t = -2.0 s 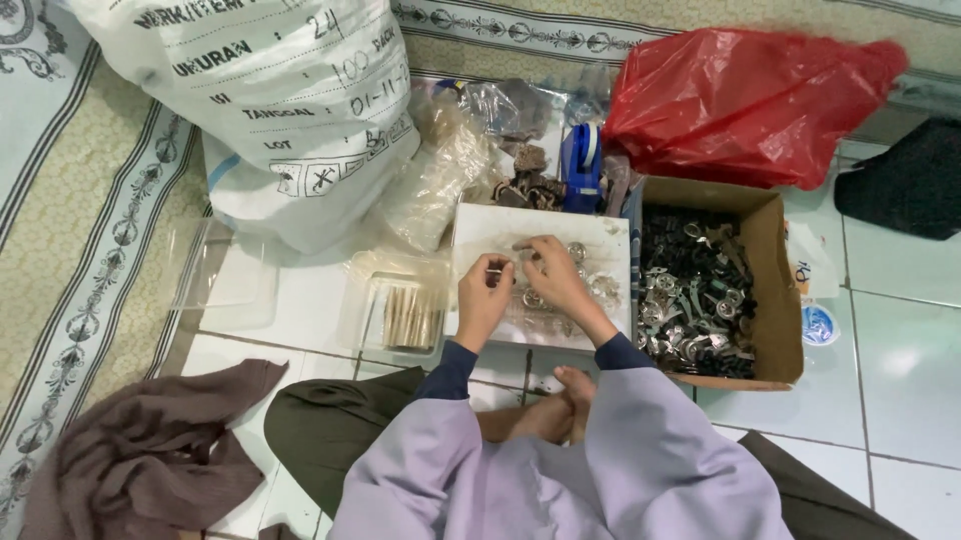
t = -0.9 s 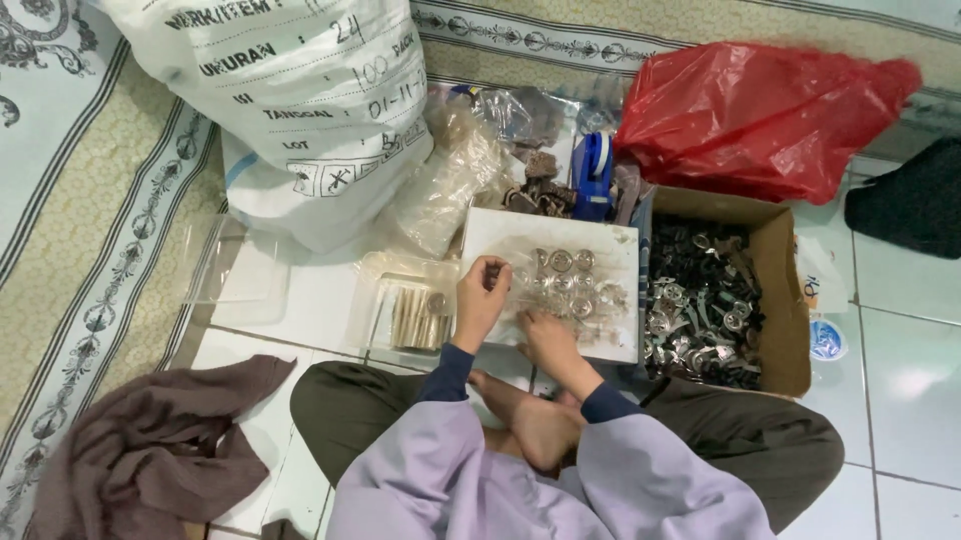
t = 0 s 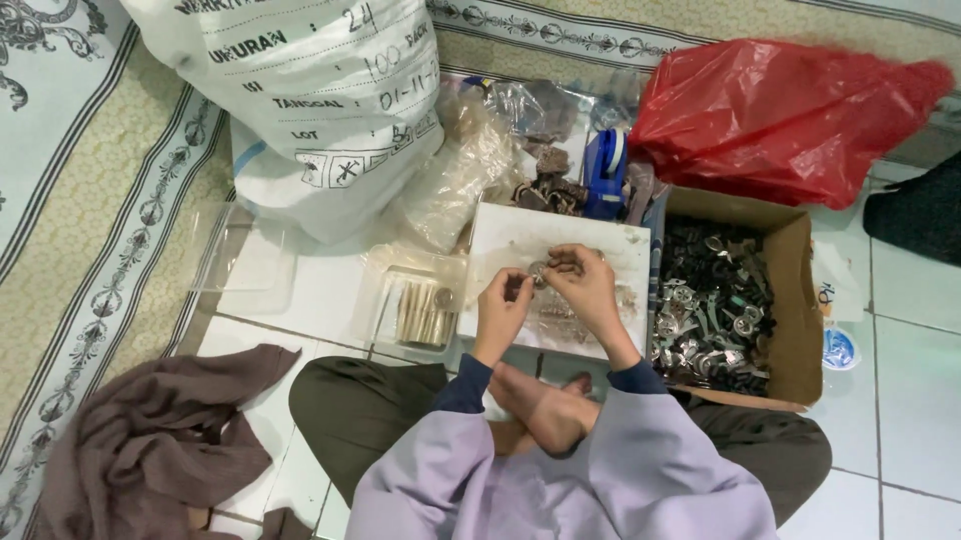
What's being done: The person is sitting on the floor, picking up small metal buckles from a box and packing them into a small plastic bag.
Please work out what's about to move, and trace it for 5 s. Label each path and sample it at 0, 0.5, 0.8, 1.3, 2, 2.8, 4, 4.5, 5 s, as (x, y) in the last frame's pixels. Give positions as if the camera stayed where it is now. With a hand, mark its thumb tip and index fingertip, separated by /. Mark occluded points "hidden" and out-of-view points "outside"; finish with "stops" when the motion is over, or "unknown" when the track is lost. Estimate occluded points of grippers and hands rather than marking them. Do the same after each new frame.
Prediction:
small clear plastic bag: (529, 280) (494, 255) (505, 257) (539, 283) (504, 263) (554, 281) (501, 257) (546, 289) (562, 298)
round metal buckle: (553, 292) (549, 301) (547, 306) (590, 301) hidden hidden hidden hidden hidden
round metal buckle: hidden hidden hidden hidden hidden hidden hidden (560, 326) (597, 299)
left hand: (528, 282)/(529, 279) (477, 264)/(480, 263) (488, 266)/(491, 266) (521, 288)/(523, 288) (488, 275)/(491, 274) (529, 283)/(532, 284) (481, 264)/(483, 264) (535, 292)/(535, 289) (544, 306)/(546, 305)
right hand: (545, 273)/(552, 252) (518, 295)/(525, 267) (523, 350)/(527, 303) (581, 309)/(585, 293) (524, 289)/(529, 268) (597, 301)/(596, 290) (519, 296)/(536, 263) (543, 352)/(536, 339) (609, 300)/(629, 277)

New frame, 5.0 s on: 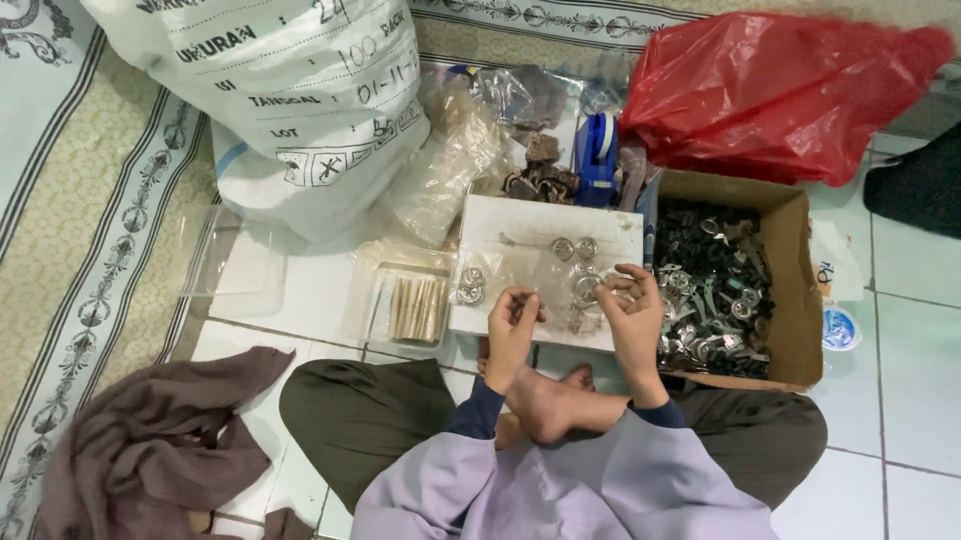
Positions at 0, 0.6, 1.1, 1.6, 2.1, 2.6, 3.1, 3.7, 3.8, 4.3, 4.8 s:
small clear plastic bag: (553, 288) (518, 281) (536, 263) (553, 285) (541, 281) (524, 256) (539, 278) (546, 283) (547, 283) (528, 280) (529, 264)
round metal buckle: hidden hidden (575, 329) (607, 294) hidden hidden hidden hidden hidden hidden hidden
left hand: (534, 297)/(536, 296) (503, 288)/(504, 288) (528, 278)/(527, 277) (564, 306)/(563, 304) (527, 289)/(527, 289) (516, 274)/(517, 275) (529, 292)/(529, 290) (541, 299)/(541, 299) (547, 302)/(548, 301) (517, 294)/(518, 293) (519, 283)/(519, 283)
right hand: (600, 289)/(620, 265) (578, 292)/(588, 268) (570, 346)/(565, 332) (617, 299)/(632, 274) (592, 261)/(587, 254) (541, 323)/(558, 289) (523, 340)/(525, 310) (613, 297)/(612, 285) (605, 292)/(613, 269) (596, 253)/(597, 239) (545, 340)/(564, 304)

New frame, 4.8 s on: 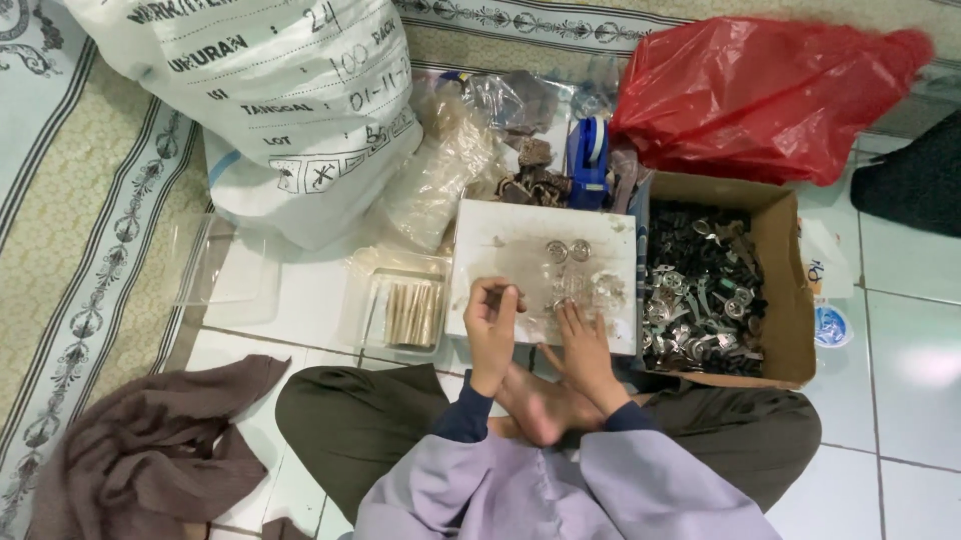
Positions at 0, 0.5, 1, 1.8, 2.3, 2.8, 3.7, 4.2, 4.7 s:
small clear plastic bag: (521, 268) (542, 290) (544, 294) (517, 269) (538, 278) (530, 276) (531, 275) (530, 284) (559, 254)
round metal buckle: (565, 306) (592, 309) hidden hidden hidden hidden hidden hidden hidden
round metal buckle: (557, 252) (557, 252) (557, 252) (528, 326) (585, 280) hidden hidden hidden hidden
round metal buckle: (581, 251) (581, 251) (581, 251) (581, 251) (581, 251) (577, 251) (573, 331) (545, 282) hidden
left hand: (511, 287)/(511, 288) (540, 307)/(538, 306) (537, 311)/(538, 311) (493, 280)/(494, 282) (520, 287)/(519, 287) (505, 285)/(507, 286) (514, 285)/(513, 285) (522, 289)/(523, 288) (550, 275)/(550, 273)
right hand: (540, 343)/(558, 307) (599, 313)/(600, 305) (593, 287)/(585, 280) (534, 343)/(522, 330) (592, 283)/(602, 261) (567, 251)/(579, 234) (575, 332)/(573, 328) (553, 285)/(557, 273) (537, 316)/(546, 290)

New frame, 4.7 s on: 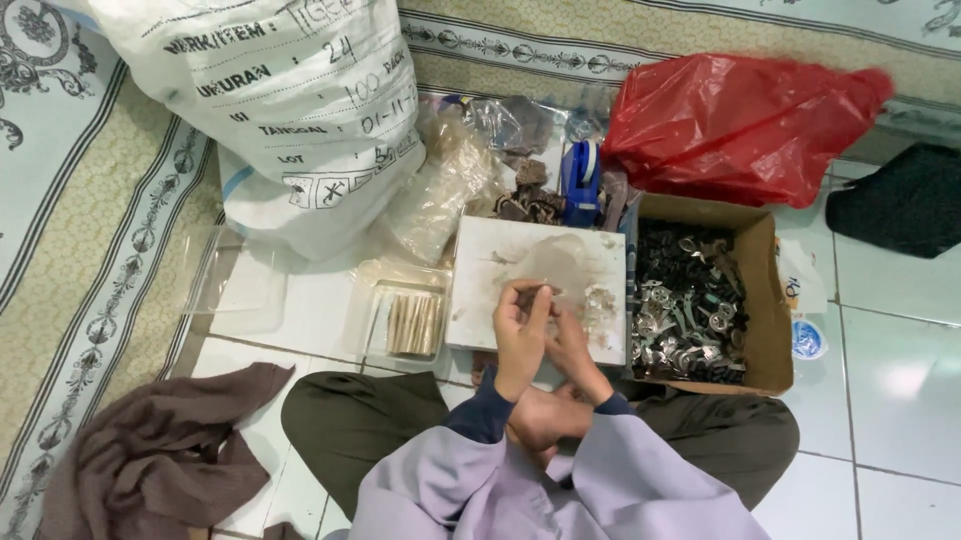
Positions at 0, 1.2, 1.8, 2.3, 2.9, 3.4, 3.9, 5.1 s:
small clear plastic bag: (556, 270) (561, 263) (569, 282) (568, 300) (567, 303) (565, 300) stops
left hand: (546, 290)/(546, 288) (549, 312)/(541, 305) (543, 297)/(547, 293) (527, 296)/(544, 289) (531, 302)/(543, 301) stops
right hand: (533, 329)/(542, 305) (586, 295)/(570, 285) (601, 295)/(585, 288) (605, 302)/(602, 297) (613, 306)/(595, 302) (598, 299)/(595, 293) (599, 302)/(586, 296) (587, 301)/(588, 285)

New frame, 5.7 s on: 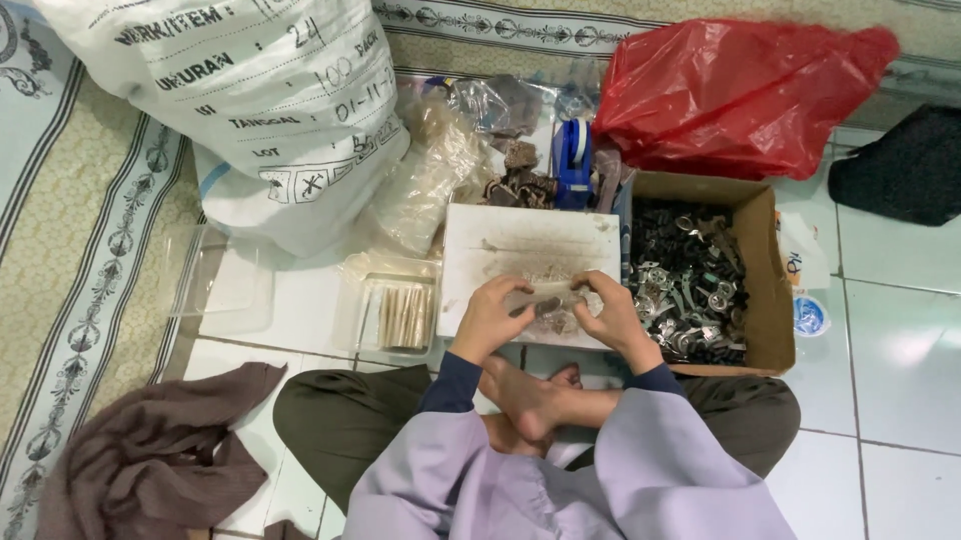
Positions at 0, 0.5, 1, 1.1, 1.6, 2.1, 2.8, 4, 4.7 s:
small clear plastic bag: (551, 291) (543, 289) (550, 292) (550, 293) (552, 300) (557, 291) (539, 278) (529, 288) (530, 274)
left hand: (533, 306)/(533, 292) (513, 293)/(519, 286) (542, 300)/(536, 287) (538, 298)/(535, 288) (543, 306)/(541, 294) (540, 302)/(535, 295) (522, 284)/(521, 273) (508, 284)/(513, 281) (511, 279)/(511, 270)
right hand: (578, 299)/(571, 285) (573, 293)/(568, 288) (579, 294)/(571, 294) (575, 298)/(568, 298) (566, 309)/(568, 299) (576, 298)/(574, 291) (557, 282)/(557, 272) (547, 296)/(545, 284) (544, 287)/(546, 273)

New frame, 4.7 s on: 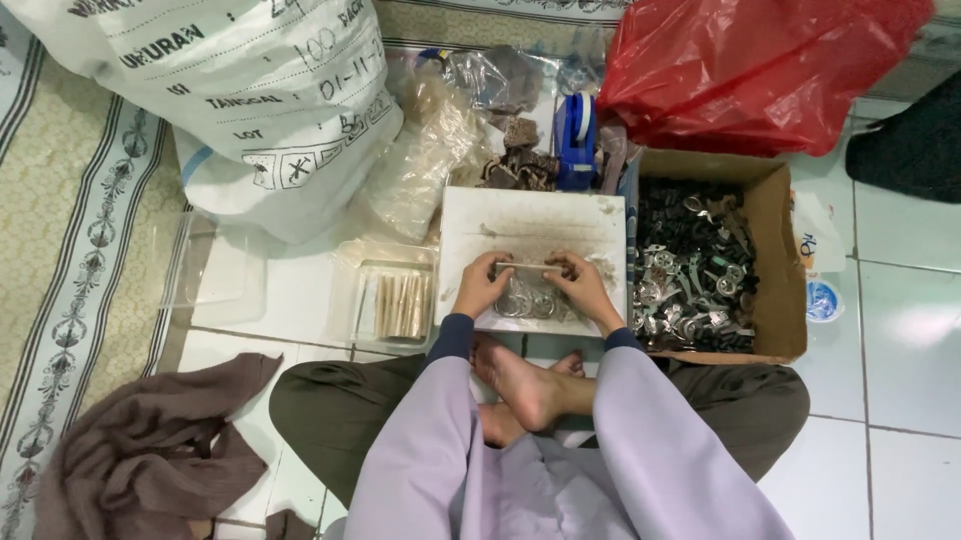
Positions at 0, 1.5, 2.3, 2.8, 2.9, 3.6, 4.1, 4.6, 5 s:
right hand: (545, 278)/(547, 263) (545, 272)/(546, 267) (558, 250)/(557, 252) (588, 146)/(597, 153) (585, 153)/(592, 158) (589, 152)/(593, 159) (584, 178)/(587, 182) stops

